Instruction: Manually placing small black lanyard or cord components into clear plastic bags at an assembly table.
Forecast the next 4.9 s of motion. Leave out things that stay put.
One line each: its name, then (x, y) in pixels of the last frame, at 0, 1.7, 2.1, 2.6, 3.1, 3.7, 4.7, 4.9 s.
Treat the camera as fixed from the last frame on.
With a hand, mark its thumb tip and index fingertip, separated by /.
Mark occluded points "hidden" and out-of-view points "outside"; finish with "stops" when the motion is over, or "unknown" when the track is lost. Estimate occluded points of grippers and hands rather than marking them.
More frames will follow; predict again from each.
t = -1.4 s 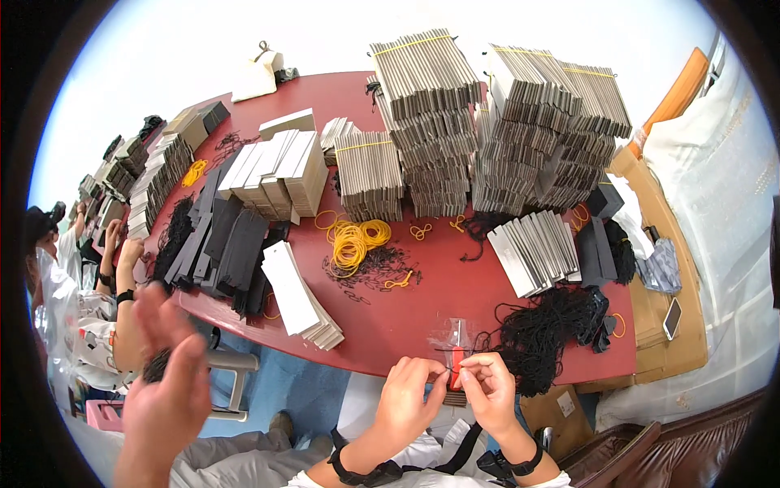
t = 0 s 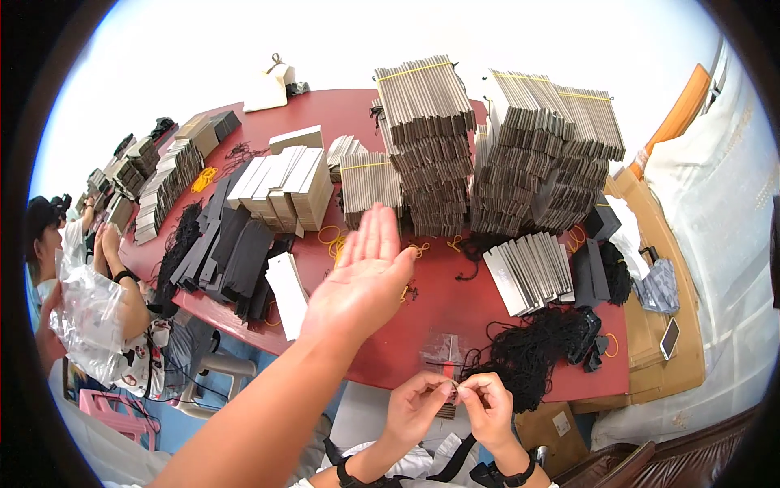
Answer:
black cord loop: (455, 388) (440, 403) (442, 395) (445, 399) (443, 408) (454, 407) (450, 404) (446, 404)
left hand: (446, 391)/(453, 383) (438, 407)/(435, 403) (432, 396)/(431, 392) (439, 401)/(443, 394) (443, 409)/(446, 403) (451, 410)/(454, 408) (459, 414)/(457, 390) (456, 416)/(457, 393)
right hand: (460, 390)/(464, 386) (466, 395)/(461, 374) (454, 401)/(457, 390) (440, 407)/(451, 398) (439, 412)/(455, 399) (456, 406)/(459, 402) (465, 402)/(468, 398) (459, 408)/(462, 405)

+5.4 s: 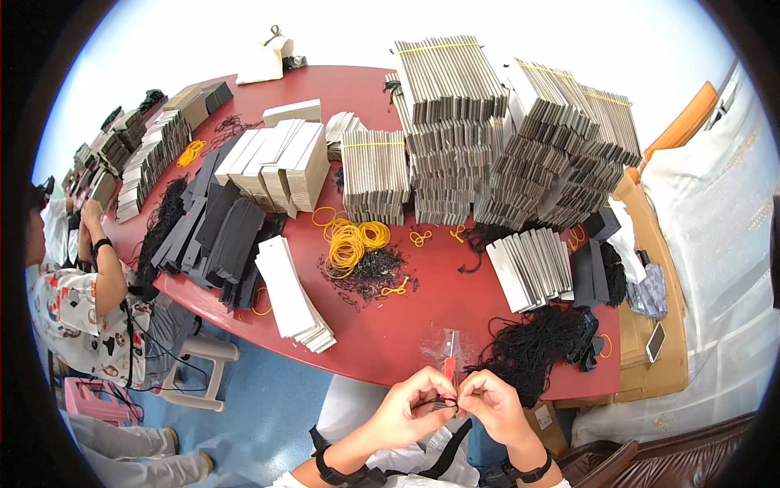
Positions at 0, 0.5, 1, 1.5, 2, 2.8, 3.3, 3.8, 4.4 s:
black cord loop: (444, 404) (447, 405) (449, 398) (440, 385) (444, 391) (450, 399) (449, 395) (444, 403) (443, 405)
left hand: (452, 413)/(450, 394) (447, 410)/(448, 398) (443, 405)/(445, 395) (445, 391)/(446, 379) (442, 399)/(446, 386) (443, 403)/(449, 393) (448, 401)/(454, 392) (450, 409)/(452, 403) (449, 410)/(451, 402)

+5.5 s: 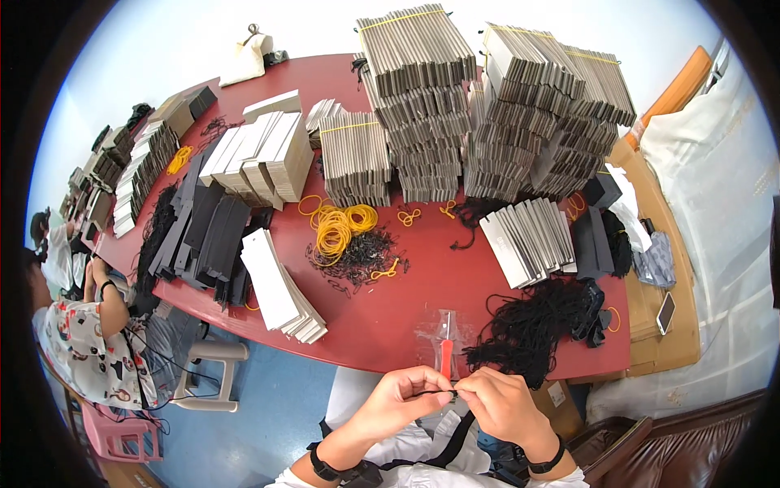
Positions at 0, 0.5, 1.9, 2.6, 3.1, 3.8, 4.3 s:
black cord loop: (444, 392) (447, 401) (449, 386) (442, 401) (437, 423) (439, 426) (424, 432)
left hand: (448, 396)/(451, 390) (450, 411)/(453, 400) (437, 388)/(434, 365) (415, 405)/(416, 392) (406, 421)/(402, 401) (408, 430)/(405, 417) (394, 423)/(415, 413)
right hand: (460, 394)/(461, 387) (463, 403)/(462, 397) (465, 392)/(466, 384) (473, 406)/(472, 399) (464, 430)/(467, 423) (477, 430)/(479, 425) (459, 439)/(461, 433)

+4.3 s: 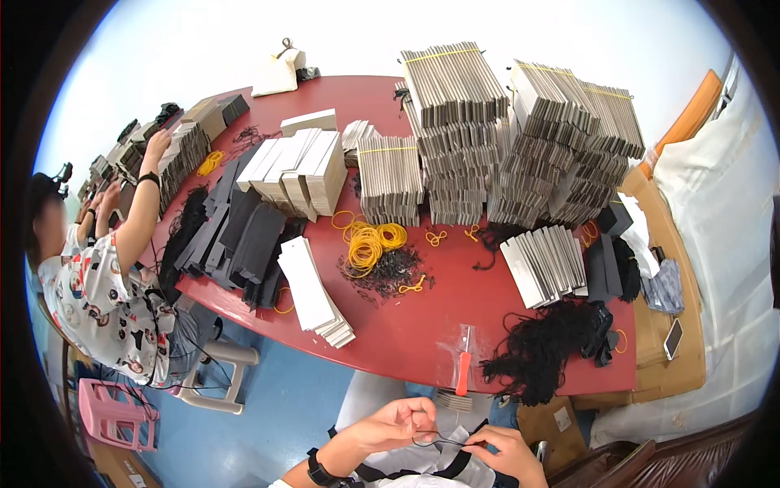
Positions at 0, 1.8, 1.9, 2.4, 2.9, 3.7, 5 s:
black cord loop: (436, 439) (462, 425) (463, 425) (463, 424) (459, 423) (461, 427) (477, 451)
left hand: (411, 426)/(430, 419) (434, 419)/(449, 413) (433, 419)/(449, 413) (437, 418)/(451, 410) (445, 420)/(441, 413) (449, 428)/(447, 423) (455, 467)/(467, 454)
right hand: (468, 449)/(470, 443) (469, 436)/(469, 432) (471, 435)/(470, 431) (472, 432)/(471, 429) (467, 430)/(466, 426) (465, 434)/(463, 430) (451, 460)/(433, 422)

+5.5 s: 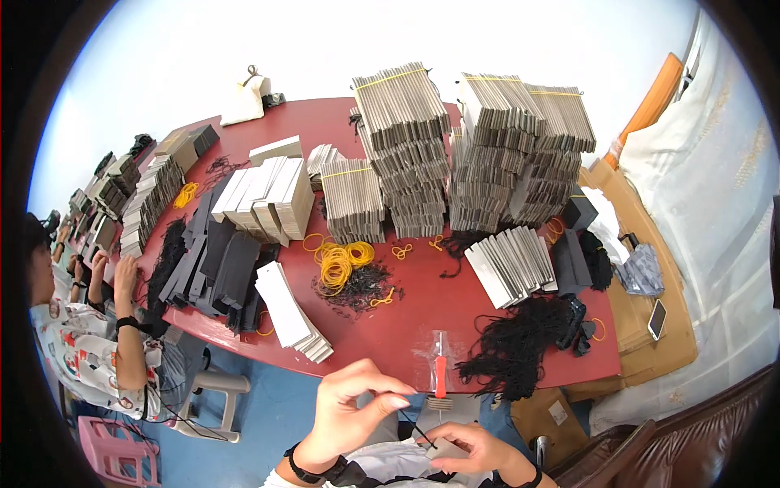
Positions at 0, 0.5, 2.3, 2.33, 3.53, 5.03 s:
black cord loop: (418, 428) (425, 369) hidden hidden hidden hidden
folded gray cardboard tag: (448, 448) (479, 391) hidden hidden hidden hidden
black cord loop: hidden hidden (456, 321) (458, 321) (429, 322) (441, 346)
left hand: (408, 401)/(409, 388) (404, 358)/(398, 350) (399, 329)/(396, 311) (397, 327)/(394, 308) (403, 325)/(399, 317) (424, 352)/(420, 351)
right hand: (432, 463)/(420, 436) (486, 406)/(474, 395) (460, 310)/(463, 304) (462, 310)/(465, 303) (435, 320)/(432, 306) (454, 347)/(458, 346)

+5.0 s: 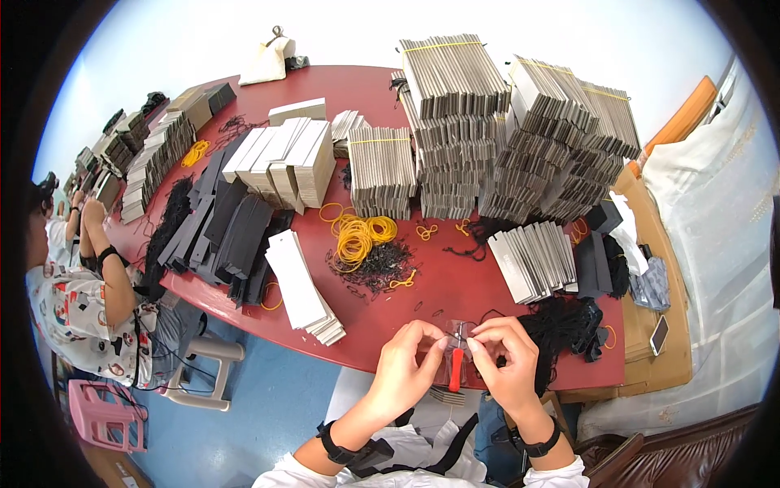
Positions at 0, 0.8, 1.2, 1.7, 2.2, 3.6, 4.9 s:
black cord loop: (462, 338) (463, 347) (462, 355) (460, 349) (484, 369) (462, 396) (468, 401)
left hand: (443, 342)/(438, 341) (451, 353)/(451, 351) (441, 346)/(439, 342) (421, 346)/(421, 345) (473, 375)/(474, 379) (456, 404)/(461, 401) (463, 408)/(466, 408)
right hand: (475, 340)/(480, 341) (467, 353)/(468, 349) (477, 368)/(480, 363) (555, 381)/(542, 375) (496, 379)/(502, 372) (467, 396)/(464, 383) (470, 399)/(470, 394)

